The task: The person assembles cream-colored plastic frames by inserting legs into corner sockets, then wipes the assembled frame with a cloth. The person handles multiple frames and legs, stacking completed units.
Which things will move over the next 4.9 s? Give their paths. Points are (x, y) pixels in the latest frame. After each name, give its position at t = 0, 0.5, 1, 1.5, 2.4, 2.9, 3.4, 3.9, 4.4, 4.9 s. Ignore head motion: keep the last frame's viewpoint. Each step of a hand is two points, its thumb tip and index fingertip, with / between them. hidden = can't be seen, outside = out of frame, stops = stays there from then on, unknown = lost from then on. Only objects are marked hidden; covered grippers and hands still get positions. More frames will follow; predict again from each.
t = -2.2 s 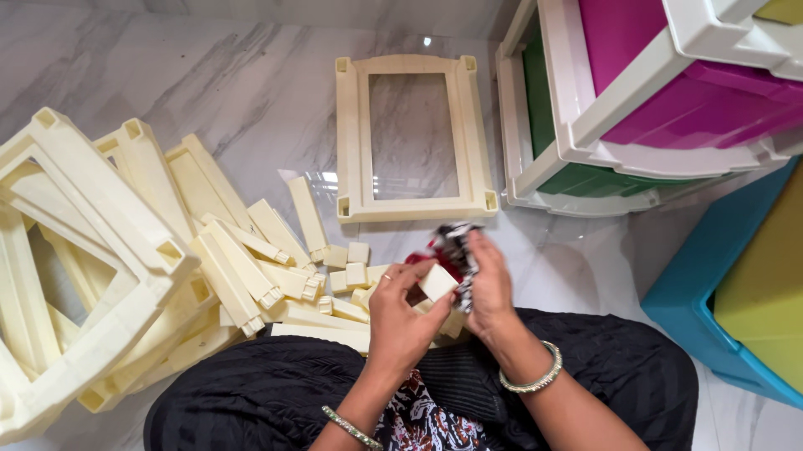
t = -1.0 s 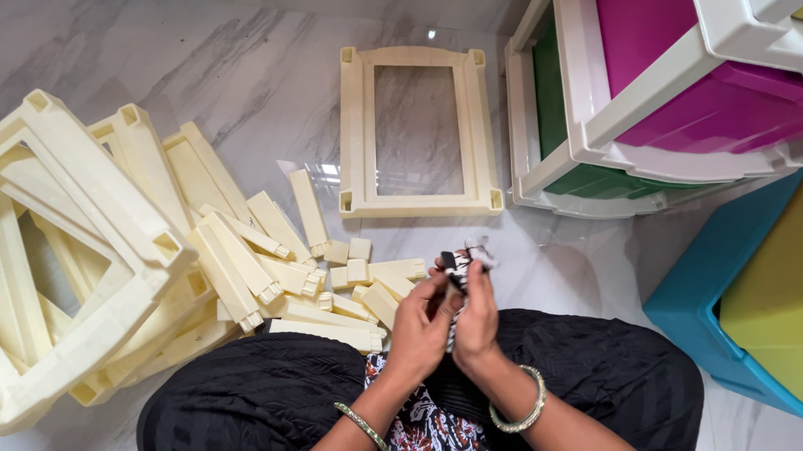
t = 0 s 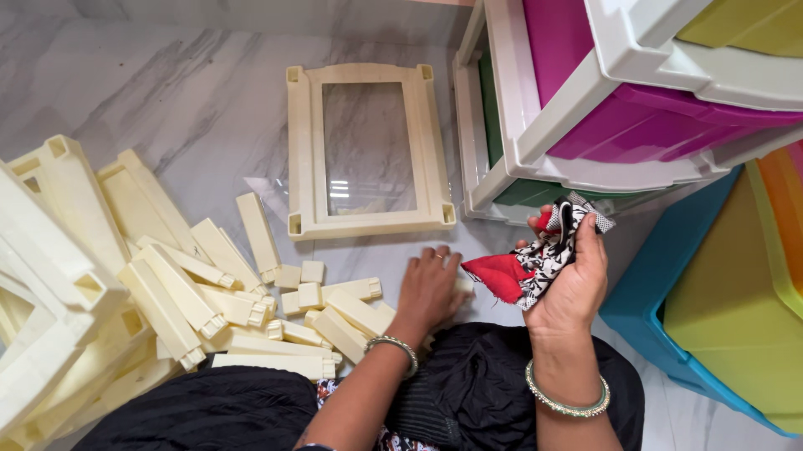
cream plastic rectangular frame: (368, 150) (368, 163) (253, 164) (341, 271) (318, 282) (289, 256) (287, 253) (283, 255) (279, 257) (276, 263)
red, black and white patterned cloth: (540, 257) (516, 261) (502, 260) (454, 224) (417, 128) (355, 220) (279, 291) (308, 331) (373, 242) (248, 251)
left hand: (463, 298)/(453, 264) (382, 249)/(388, 224) (178, 171)/(161, 164) (255, 341)/(259, 332) (253, 321)/(256, 303) (182, 335)/(195, 241) (188, 321)/(183, 230) (171, 298)/(177, 229) (161, 298)/(175, 229) (147, 297)/(176, 225)
right hand: (597, 219)/(570, 206) (559, 222)/(533, 216) (536, 229)/(540, 215) (411, 269)/(430, 241) (422, 146)/(425, 152) (370, 213)/(378, 176) (255, 304)/(256, 274) (306, 332)/(301, 325) (388, 243)/(373, 223) (248, 241)/(224, 232)

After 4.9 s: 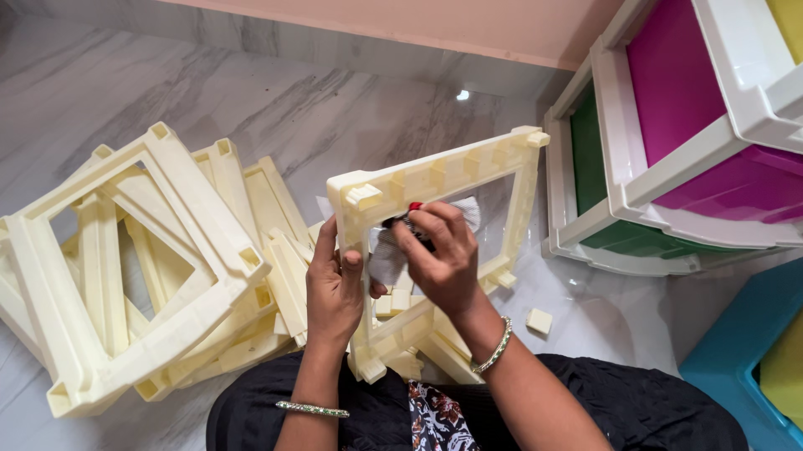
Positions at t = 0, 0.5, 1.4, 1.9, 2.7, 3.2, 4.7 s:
cream plastic rectangular frame: (437, 244) (429, 244) (446, 225) (446, 179) (442, 200) (444, 193) (470, 203)
red, black and white patterned cloth: (408, 236) (477, 195) (487, 253) (524, 292) (506, 302) (504, 273) (496, 136)
left hand: (353, 253)/(351, 211) (356, 246)/(356, 209) (373, 273)/(371, 230) (500, 242)/(497, 201) (410, 243)/(386, 212) (410, 239)/(378, 218) (425, 305)/(413, 273)
right hand: (406, 228)/(396, 218) (481, 209)/(468, 189) (508, 252)/(503, 235) (526, 264)/(512, 247) (519, 287)/(502, 280) (521, 264)/(506, 248) (480, 133)/(472, 97)

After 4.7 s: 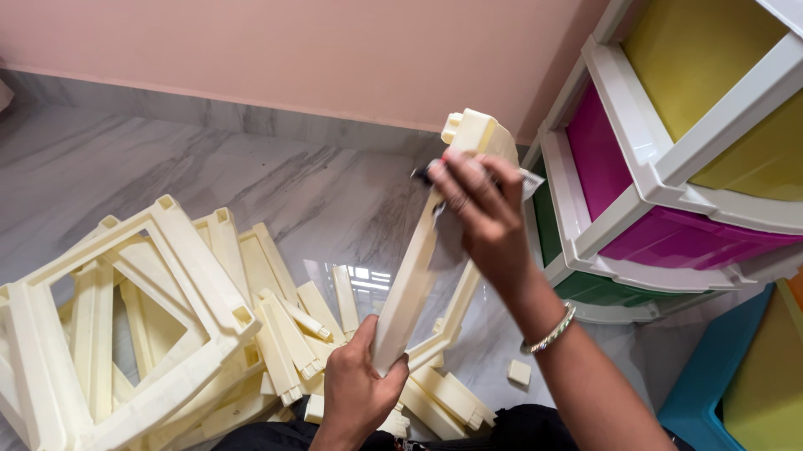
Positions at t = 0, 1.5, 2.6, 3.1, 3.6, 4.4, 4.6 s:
cream plastic rectangular frame: (442, 257) (451, 244) (406, 224) (401, 236) (418, 239) (371, 208) (385, 216)
red, black and white patterned cloth: (458, 200) (530, 156) (475, 319) (514, 224) (515, 171) (403, 366) (372, 410)
left hand: (402, 355)/(391, 324) (399, 358)/(391, 321) (340, 311)/(346, 306) (347, 339)/(342, 311) (353, 345)/(353, 328) (347, 304)/(343, 292) (364, 303)/(360, 296)
right hand: (445, 197)/(435, 170) (533, 163)/(543, 109) (441, 351)/(430, 337) (499, 260)/(490, 241) (543, 182)/(526, 151) (428, 367)/(415, 341) (396, 415)/(374, 391)

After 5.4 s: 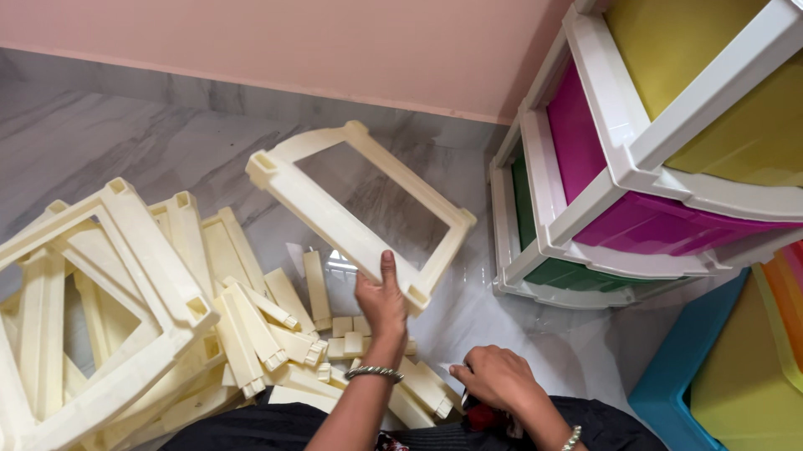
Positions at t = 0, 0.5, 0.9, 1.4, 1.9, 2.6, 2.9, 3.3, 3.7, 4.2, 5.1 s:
cream plastic rectangular frame: (368, 210) (401, 199) (414, 210) (415, 205) (409, 222) (402, 231) (433, 235) (448, 243) (447, 246) (453, 251) (405, 218)
red, black and white patterned cloth: (483, 415) (480, 404) (499, 400) (549, 332) (551, 351) stops
small cream plastic foot cap: (492, 359) (492, 359) (492, 359) (492, 359) (476, 349) (447, 331) (441, 324) (418, 329) (422, 329) (418, 329) hidden
left hand: (389, 253)/(384, 260) (447, 242)/(430, 239) (468, 273)/(461, 283) (357, 266)/(361, 230) (355, 299)/(358, 259) (392, 291)/(372, 260) (415, 298)/(382, 270) (416, 289)/(392, 287) (421, 298)/(399, 287) (415, 303)/(419, 264) (457, 304)/(434, 245)
right hand: (450, 366)/(476, 379) (454, 366)/(477, 373) (468, 349)/(483, 356) (505, 330)/(515, 298) (490, 351)/(480, 331) (453, 312)/(454, 325) (450, 319)/(453, 317) (416, 341)/(423, 319) (433, 330)/(433, 321) (429, 331)/(428, 322) (475, 346)/(491, 328)

